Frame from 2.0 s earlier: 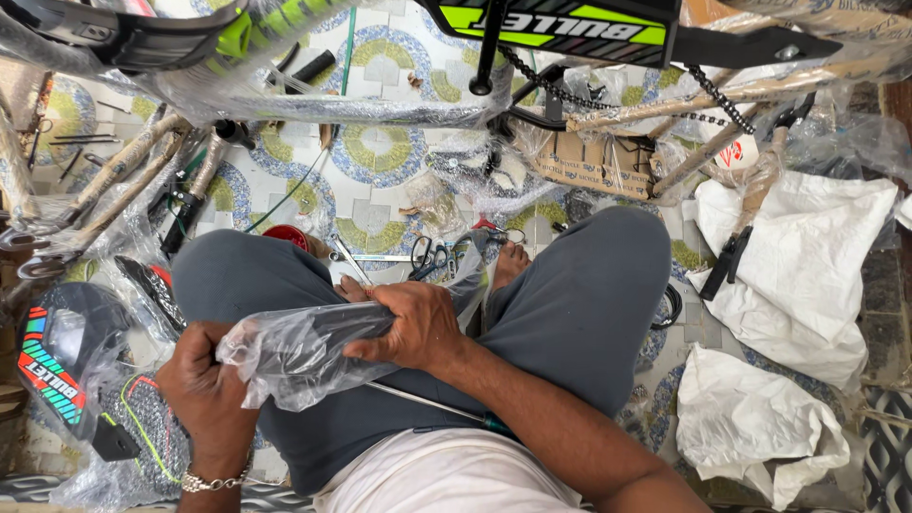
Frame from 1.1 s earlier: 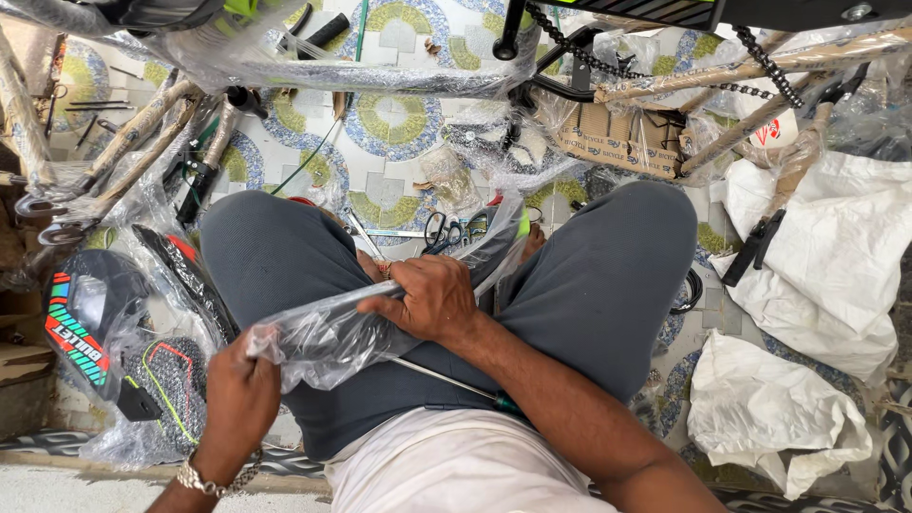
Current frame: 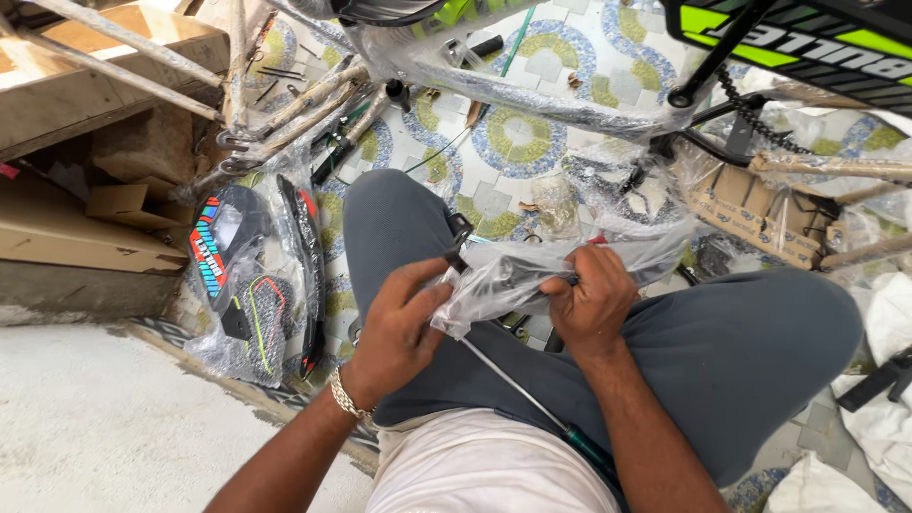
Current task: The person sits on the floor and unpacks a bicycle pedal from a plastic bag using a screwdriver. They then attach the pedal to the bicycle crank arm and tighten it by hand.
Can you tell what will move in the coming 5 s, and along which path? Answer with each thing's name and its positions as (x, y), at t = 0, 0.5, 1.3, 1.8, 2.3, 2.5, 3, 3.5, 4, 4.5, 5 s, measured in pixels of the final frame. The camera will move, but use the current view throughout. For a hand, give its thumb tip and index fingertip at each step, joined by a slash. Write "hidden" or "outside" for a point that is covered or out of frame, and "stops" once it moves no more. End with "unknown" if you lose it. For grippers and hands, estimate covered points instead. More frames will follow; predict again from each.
black mudguard in clear plastic bag: (567, 266) (559, 274) (650, 243) (687, 245) (737, 197) (752, 200) (824, 169) (837, 188) (845, 187) (862, 200) (847, 200)
black brake caliper: hidden hidden hidden hidden hidden hidden (777, 318) (782, 324) (785, 317) (792, 350) (769, 350)
left hand: (446, 320)/(449, 289) (500, 314)/(473, 265) (477, 223)/(484, 215) (525, 232)/(553, 175) (619, 207)/(598, 193) (643, 198)/(631, 191) (699, 173)/(692, 153) (736, 179)/(733, 158) (734, 187)/(734, 164) stops
right hand: (538, 285)/(572, 276) (545, 264)/(569, 264) (581, 269)/(560, 238) (611, 270)/(589, 237) (673, 282)/(688, 219) (818, 345)/(876, 307) (783, 383)/(788, 384) (765, 339)/(798, 343) (764, 337)/(783, 342) (761, 370)/(764, 381) (738, 370)/(740, 382)

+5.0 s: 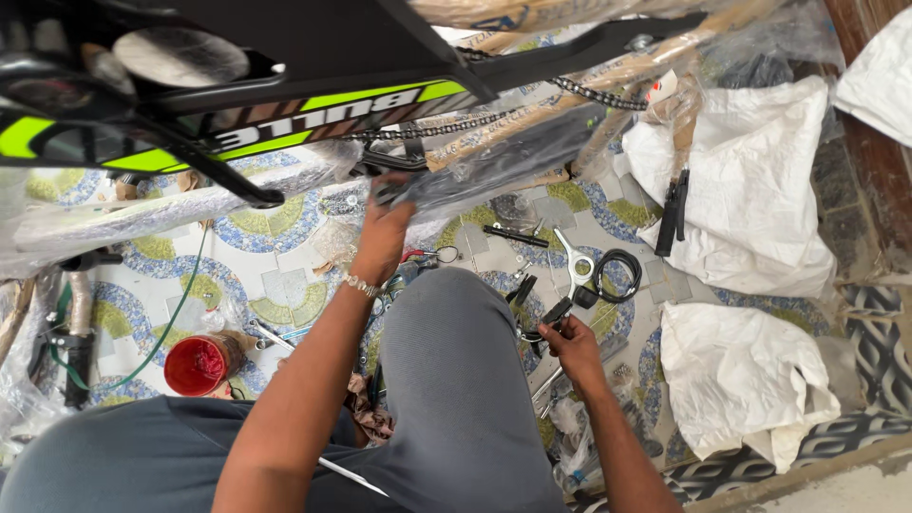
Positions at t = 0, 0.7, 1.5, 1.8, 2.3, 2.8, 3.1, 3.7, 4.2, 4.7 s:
black mudguard in clear plastic bag: (499, 160) (505, 148) (505, 139) hidden hidden hidden hidden hidden hidden hidden
black brake caliper: (539, 312) (548, 265) (510, 229) (489, 198) (437, 167) (463, 179) (435, 162) (388, 157) stops
left hand: (413, 210)/(403, 184) (417, 140)/(419, 131) (398, 142)/(397, 140) (399, 142)/(403, 134) (404, 134)/(407, 128) (408, 145)/(412, 144) (396, 143)/(395, 133) (379, 153)/(369, 119) (382, 161)/(369, 119) (385, 164)/(373, 122)
right hand: (542, 327)/(551, 334) (553, 291)/(556, 294) (532, 257)/(534, 258) (524, 221)/(527, 223) (476, 151)/(485, 155) (505, 179)/(510, 182) (468, 141)/(477, 145) (429, 127)/(441, 134) (437, 133)/(444, 136) (436, 134)/(440, 131)

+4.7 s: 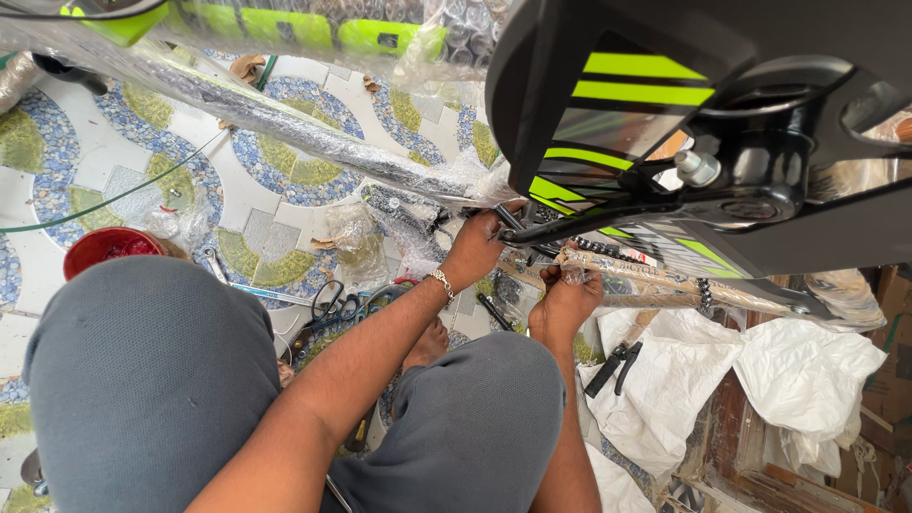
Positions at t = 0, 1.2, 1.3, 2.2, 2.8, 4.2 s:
black brake caliper: (542, 256) (544, 251) (544, 249) (539, 258) (533, 247) (569, 254)
left hand: (501, 239)/(521, 202) (504, 225)/(524, 205) (503, 233)/(523, 208) (534, 210)/(534, 210) (530, 226)/(540, 230) (559, 239)/(569, 237)
right hand: (569, 252)/(574, 252) (570, 247)/(574, 251) (569, 248)/(574, 252) (564, 250)/(567, 248) (578, 299)/(579, 293) (506, 392)/(510, 385)

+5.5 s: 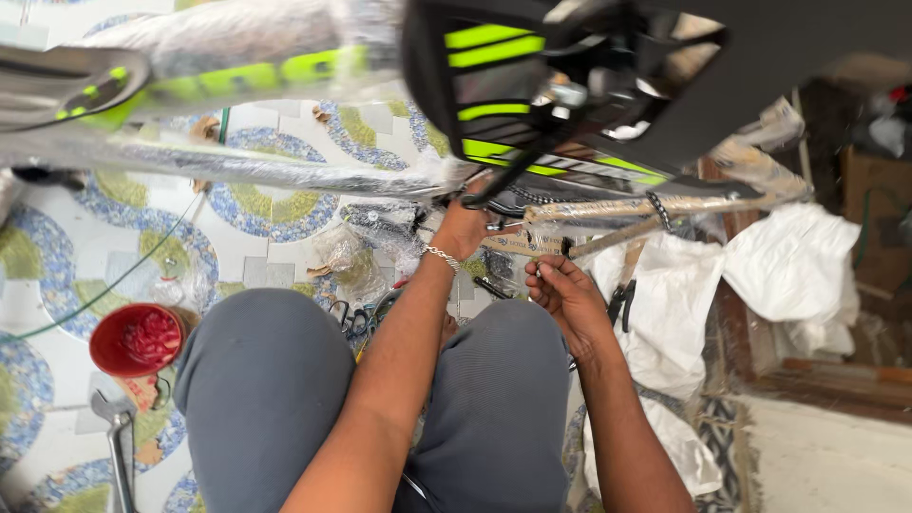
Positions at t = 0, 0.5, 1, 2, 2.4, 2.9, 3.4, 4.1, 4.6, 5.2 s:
black brake caliper: (509, 228) (488, 202) (487, 200) (496, 196) (495, 194) (494, 197) (498, 194) (504, 194) (500, 196) (497, 197)
right hand: (546, 267)/(543, 263) (484, 179)/(480, 170) (479, 171)/(479, 161) (496, 170)/(496, 165) (490, 170)/(490, 153) (491, 172)/(494, 160) (494, 170)/(500, 155) (501, 177)/(513, 156) (496, 171)/(511, 156) (499, 172)/(496, 158)

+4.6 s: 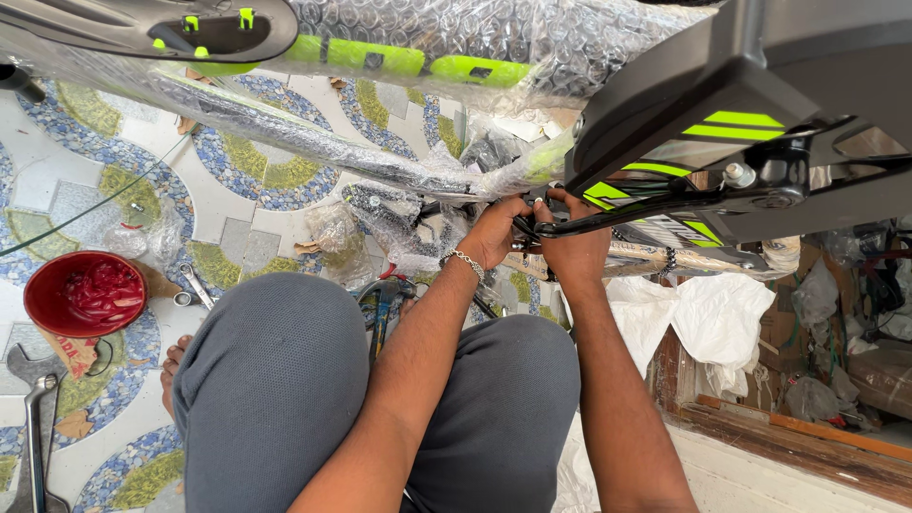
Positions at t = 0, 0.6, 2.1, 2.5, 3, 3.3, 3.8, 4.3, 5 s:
right hand: (538, 206)/(553, 195) (542, 208)/(545, 195) (541, 207)/(556, 193) (539, 206)/(548, 190) (546, 241)/(552, 222) (548, 257)/(538, 242) (535, 196)/(539, 185) (538, 195)/(541, 183) (554, 207)/(552, 190)

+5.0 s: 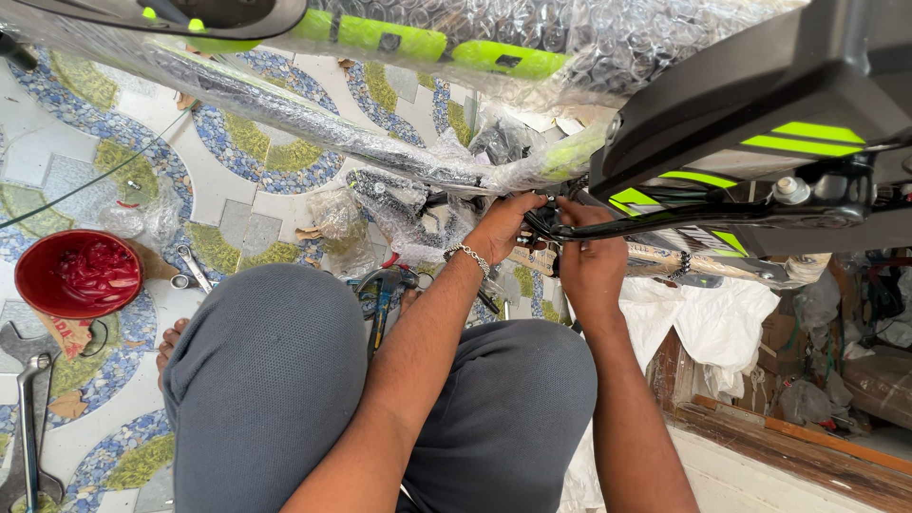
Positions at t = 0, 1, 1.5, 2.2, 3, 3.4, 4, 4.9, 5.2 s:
left hand: (543, 197)/(548, 202) (538, 194)/(547, 201) (509, 201)/(538, 190) (529, 196)/(542, 199) (533, 200)/(540, 194) (536, 197)/(541, 193) stops
right hand: (567, 215)/(567, 197) (556, 207)/(557, 203) (553, 198)/(553, 196) (547, 203)/(553, 197) (550, 207)/(567, 197) stops

